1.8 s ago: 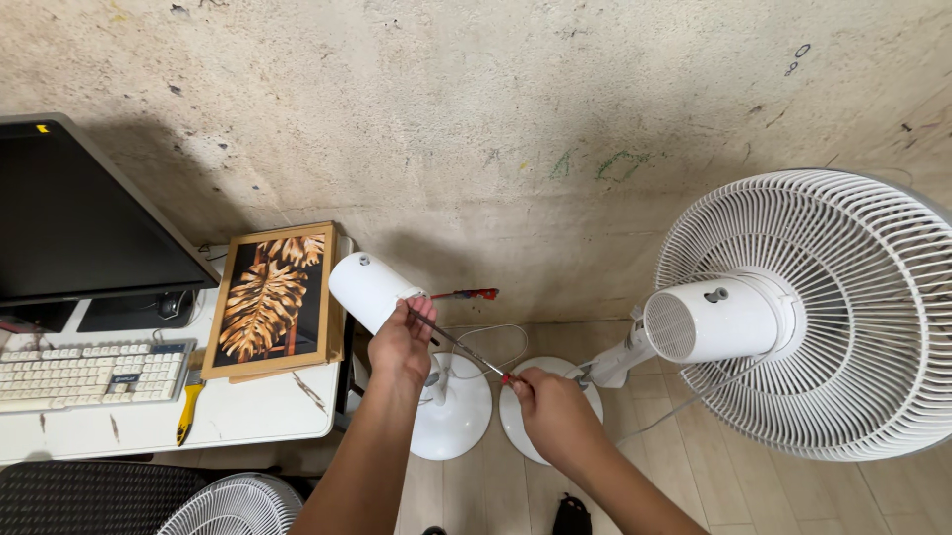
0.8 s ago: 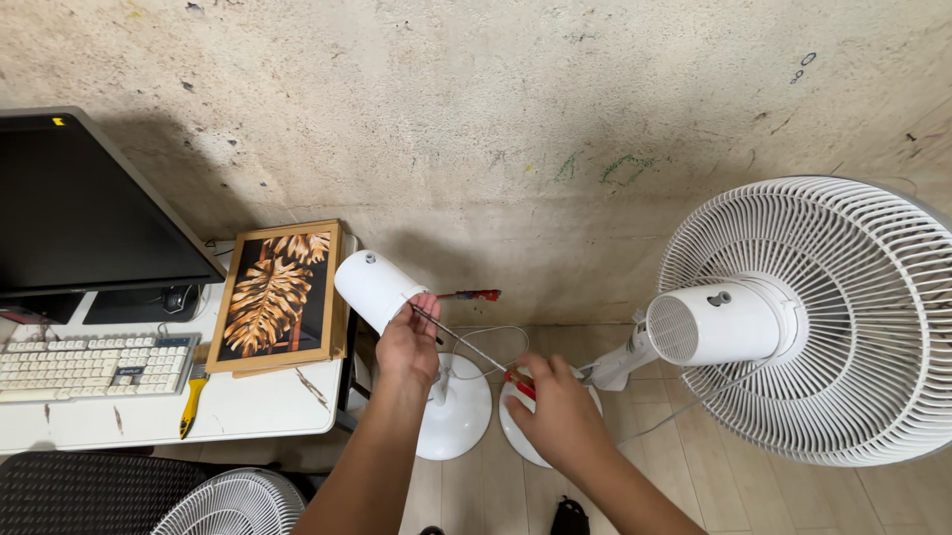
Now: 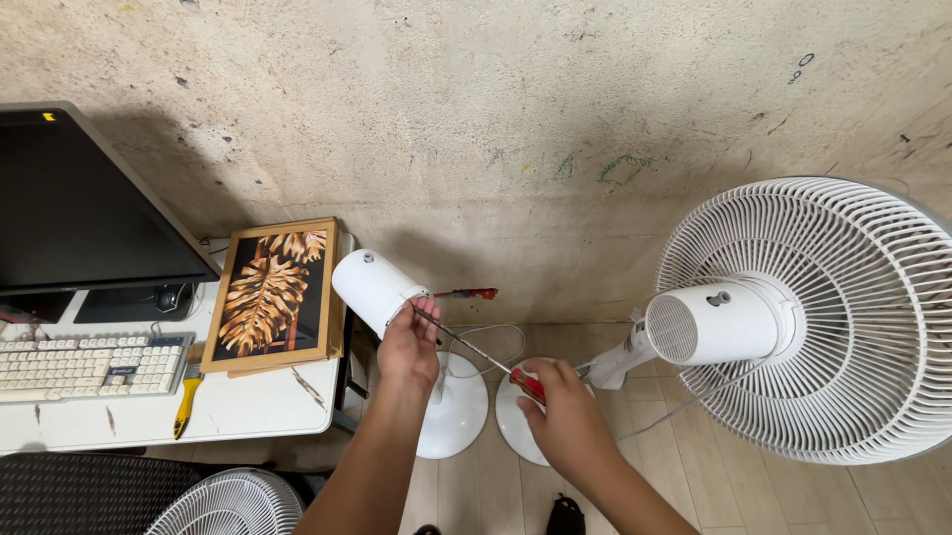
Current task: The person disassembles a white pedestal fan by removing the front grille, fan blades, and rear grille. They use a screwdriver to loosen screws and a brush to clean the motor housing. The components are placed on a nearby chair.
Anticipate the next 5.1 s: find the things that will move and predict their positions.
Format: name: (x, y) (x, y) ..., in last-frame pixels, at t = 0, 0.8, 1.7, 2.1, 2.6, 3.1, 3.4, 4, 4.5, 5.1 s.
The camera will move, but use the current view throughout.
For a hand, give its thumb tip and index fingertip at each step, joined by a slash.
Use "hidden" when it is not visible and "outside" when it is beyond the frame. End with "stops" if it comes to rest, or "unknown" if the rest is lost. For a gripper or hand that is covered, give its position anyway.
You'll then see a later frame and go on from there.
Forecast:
red-handled screwdriver: (494, 361) (508, 365) (491, 370) (490, 365) (488, 354) (487, 348) (488, 350) (482, 343) (489, 361) (491, 368)
right hand: (523, 399)/(525, 365) (547, 393)/(544, 382) (523, 387)/(519, 381) (521, 382)/(521, 373) (520, 371)/(516, 368) (516, 365)/(516, 355) (517, 369)/(518, 360) (513, 366)/(511, 354) (515, 384)/(520, 365) (520, 382)/(518, 381)

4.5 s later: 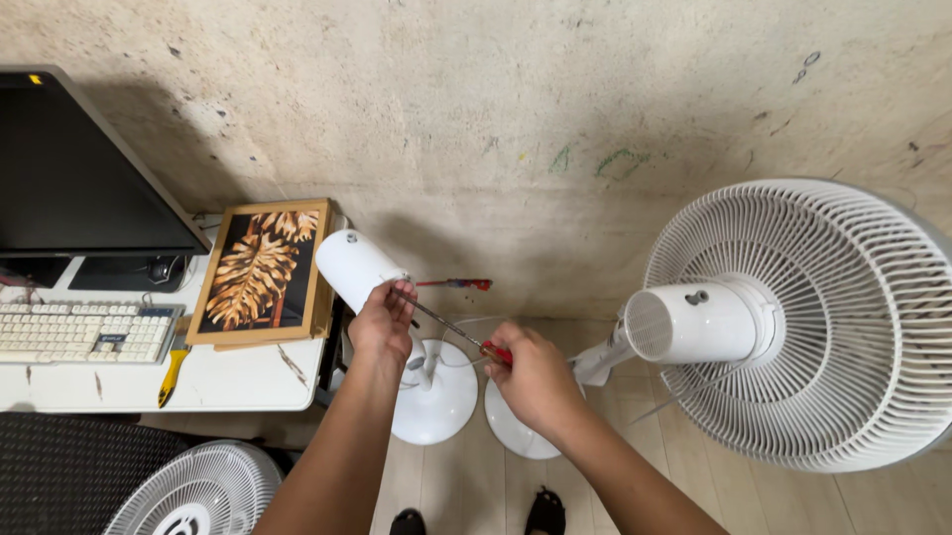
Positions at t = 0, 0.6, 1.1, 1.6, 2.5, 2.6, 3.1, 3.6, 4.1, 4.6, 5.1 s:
red-handled screwdriver: (467, 337) (471, 345) (488, 343) (483, 345) (488, 346) (491, 347) (503, 342) (522, 366) (486, 323) (364, 301) (332, 322)
left hand: (387, 282)/(395, 284) (382, 289)/(395, 286) (382, 293)/(395, 288) (378, 291)/(393, 286) (390, 282)/(393, 289) (390, 284)/(394, 290) (382, 292)/(399, 288) (380, 293)/(384, 287) (392, 324)/(400, 321) (265, 356)/(274, 363) (256, 339)/(256, 337)
right hand: (491, 361)/(498, 344) (497, 361)/(496, 360) (512, 365)/(511, 359) (506, 379)/(514, 364) (517, 379)/(513, 379) (518, 381)/(512, 378) (530, 377)/(521, 377) (536, 381)/(522, 378) (518, 343)/(511, 336) (387, 308)/(383, 304) (327, 330)/(329, 324)

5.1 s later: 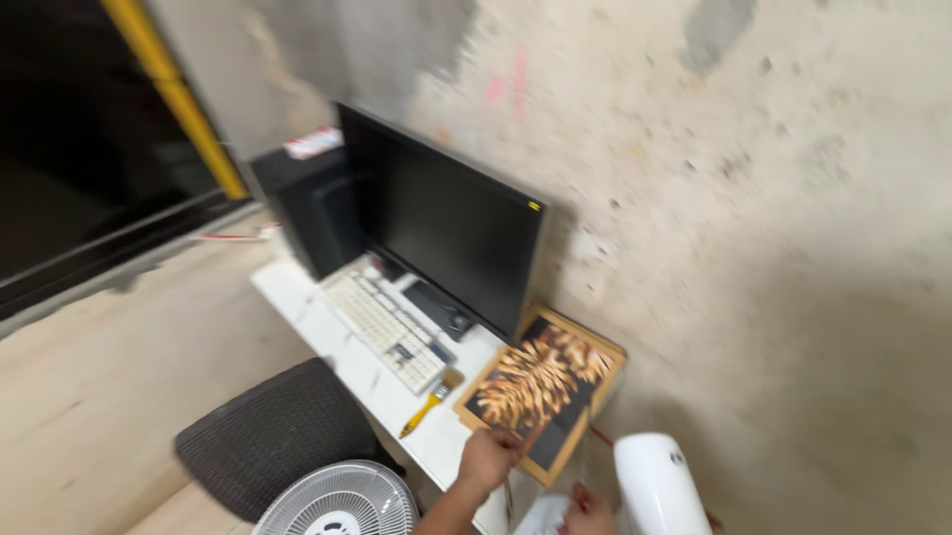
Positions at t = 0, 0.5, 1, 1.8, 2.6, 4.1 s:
red-handled screwdriver: (577, 484) (562, 437) (550, 418) hidden (558, 423) (558, 423)
white fan motor housing: (660, 486) (660, 486) (660, 486) (660, 486) (663, 503) (662, 506)
left hand: (517, 456)/(516, 452) (523, 414)/(525, 418) (516, 412)/(514, 413) (572, 455)/(570, 456) (706, 506)/(611, 445) (699, 500)/(622, 449)
right hand: (566, 484)/(567, 477) (554, 465)/(562, 453) (538, 451)/(555, 448) (719, 527)/(729, 518) outside outside

